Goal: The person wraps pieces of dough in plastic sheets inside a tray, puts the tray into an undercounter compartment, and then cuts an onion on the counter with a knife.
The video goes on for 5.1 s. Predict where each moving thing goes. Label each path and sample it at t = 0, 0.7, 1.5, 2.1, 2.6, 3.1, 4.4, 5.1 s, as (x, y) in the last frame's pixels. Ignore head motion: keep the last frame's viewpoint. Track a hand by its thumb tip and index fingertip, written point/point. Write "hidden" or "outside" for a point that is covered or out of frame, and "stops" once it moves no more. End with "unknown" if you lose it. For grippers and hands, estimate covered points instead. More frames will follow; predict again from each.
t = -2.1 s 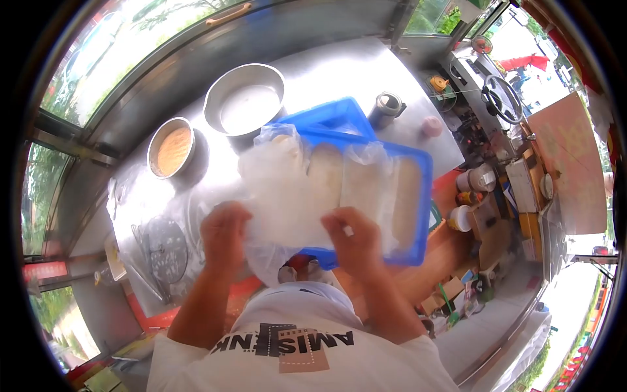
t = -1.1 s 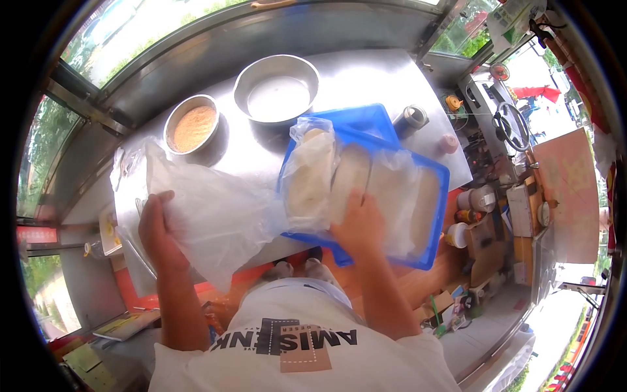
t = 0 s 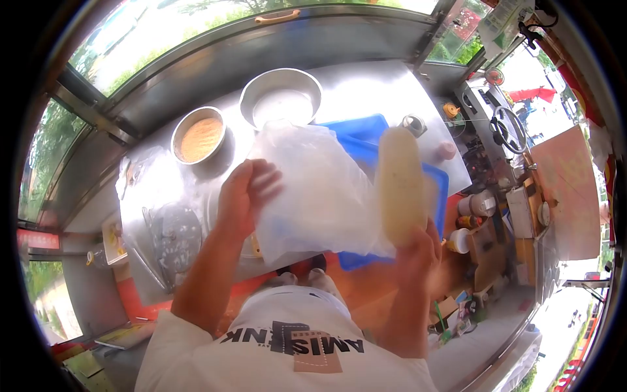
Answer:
translucent plastic sheet: (313, 191) (330, 187) (320, 198) (286, 214) (340, 219) (360, 203) (349, 228) (349, 228)
oblong dough piece: (401, 186) (285, 193) (275, 198) (280, 200) (346, 211) (365, 191) (352, 223) (352, 223)
plastic-wrapped dough piece: (318, 162) (318, 162) (318, 162) (318, 162) (318, 162) (318, 162) (318, 179) (313, 178)
left hand: (245, 163)/(260, 163) (254, 183)/(269, 179) (273, 204)/(275, 183) (269, 196)/(272, 189) (336, 196)/(336, 187) (353, 223)/(365, 203) (307, 201)/(300, 178) (300, 208)/(296, 189)
right hand: (418, 230)/(416, 210) (313, 231)/(310, 214) (344, 206)/(346, 198) (291, 215)/(299, 192) (370, 178)/(364, 184) (372, 171)/(375, 173) (334, 182)/(341, 175) (327, 170)/(326, 170)

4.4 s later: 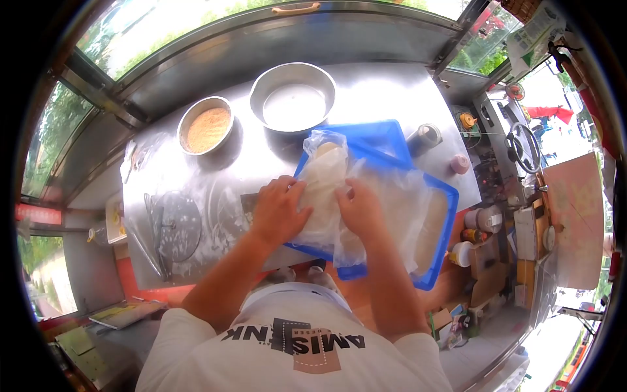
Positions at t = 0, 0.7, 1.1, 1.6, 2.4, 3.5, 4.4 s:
plastic-wrapped dough piece: (321, 188) (316, 186) (320, 175) (394, 183) (362, 202) (355, 205) (355, 205)
left hand: (308, 209)/(303, 185) (301, 215)/(298, 195) (278, 206)/(272, 185) (326, 250)/(329, 238) (356, 228)/(367, 205) (364, 236)/(371, 194) (247, 224)/(232, 201)
right hand: (339, 192)/(348, 183) (333, 177)/(332, 176) (334, 173)/(332, 166) (418, 170)/(412, 173) (376, 208)/(389, 198) (433, 239)/(444, 228) (454, 236)/(458, 231)

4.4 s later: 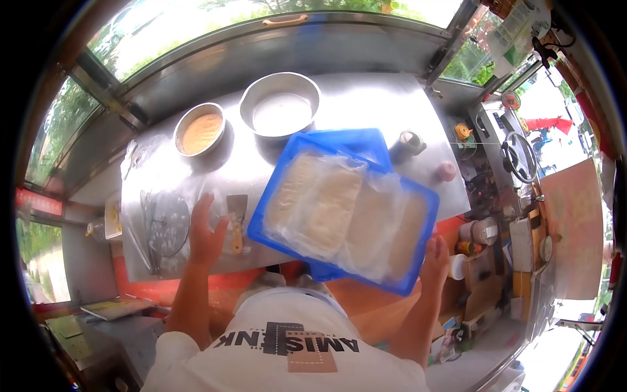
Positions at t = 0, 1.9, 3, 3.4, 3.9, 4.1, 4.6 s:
blue tray of oblong dough pieces: (345, 214) (345, 214) (345, 214) (348, 214) (344, 219) (344, 231) (357, 304)
left hand: (224, 219)/(212, 197) (217, 324)/(206, 313) (229, 233)/(227, 220) (265, 196)/(259, 185) (272, 185)/(269, 188) (270, 189)/(268, 190) (303, 272)/(298, 264)
right hand: (432, 241)/(439, 237) (330, 191)/(334, 179) (442, 265)/(448, 258) (428, 248)/(431, 246) (426, 255)/(419, 257) (427, 284)/(417, 285) (417, 367)/(409, 364)

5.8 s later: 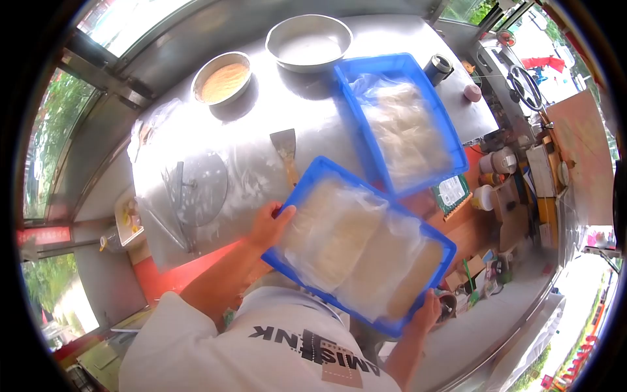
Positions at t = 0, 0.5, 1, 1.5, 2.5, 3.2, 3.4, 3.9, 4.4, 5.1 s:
blue tray of oblong dough pieces: (359, 245) (334, 220) (339, 224) (340, 223) (341, 225) (338, 231) (343, 254) (372, 291) (364, 233) (345, 162)
steel compartment door: hidden hidden hidden hidden (406, 199) (447, 234) stops
left hand: (292, 209)/(287, 212) (250, 202)/(246, 201) (305, 227)/(304, 218) (276, 218)/(274, 211) (324, 272)/(328, 267) (296, 264)/(301, 242) (303, 289)/(307, 270) (339, 302)/(341, 291) (338, 230)/(339, 228) (324, 171)/(322, 166)
right hand: (433, 289)/(425, 291) (390, 275)/(386, 274) (387, 277)/(385, 278) (383, 277)/(383, 281) (387, 276)/(384, 279) (375, 289)/(371, 281) (378, 312)/(374, 305) (387, 343)/(384, 338) (377, 272)/(375, 270) (364, 190)/(364, 192)

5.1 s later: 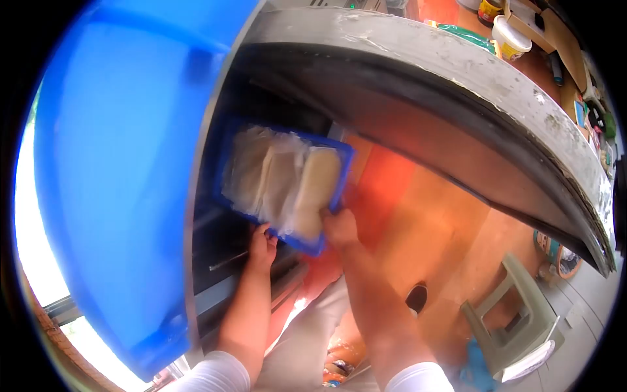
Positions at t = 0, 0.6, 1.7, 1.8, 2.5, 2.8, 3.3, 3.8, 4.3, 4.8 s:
blue tray of oblong dough pieces: (284, 184) (249, 170) hidden hidden hidden hidden hidden hidden hidden hidden
steel compartment door: (441, 132) (441, 132) (440, 153) (432, 175) hidden hidden hidden hidden hidden hidden
left hand: (267, 225)/(263, 218) (242, 206)/(246, 200) outside/(307, 386) outside outside (255, 365)/(253, 336) (294, 342)/(289, 313) (383, 335)/(369, 326) (507, 386)/(499, 378) outside
right hand: (323, 210)/(338, 201) (273, 188)/(285, 186) (591, 292)/(592, 266) (538, 370)/(555, 331) outside outside outside outside outside outside

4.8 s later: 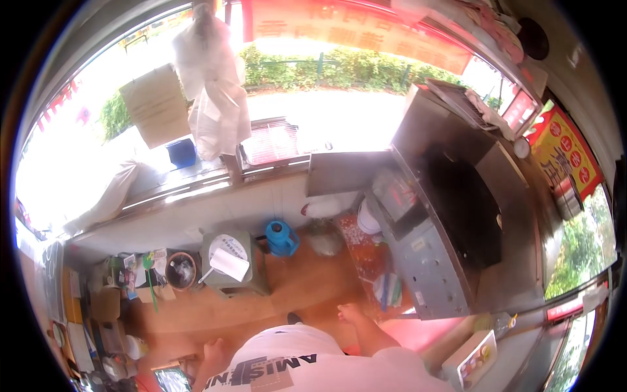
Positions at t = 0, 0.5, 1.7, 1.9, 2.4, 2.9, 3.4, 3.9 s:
left hand: (222, 344)/(223, 349) (225, 352)/(225, 354) (202, 304)/(202, 305) (208, 299)/(210, 302) (220, 308)/(219, 311) (223, 302)/(223, 305) (230, 318)/(228, 316) (223, 313)/(223, 315)
right hand: (337, 306)/(338, 311) (339, 301)/(339, 307) (324, 313)/(323, 318) (330, 299)/(328, 303) (338, 284)/(338, 288) (338, 283)/(338, 289) (329, 275)/(332, 283) (328, 277)/(330, 286)

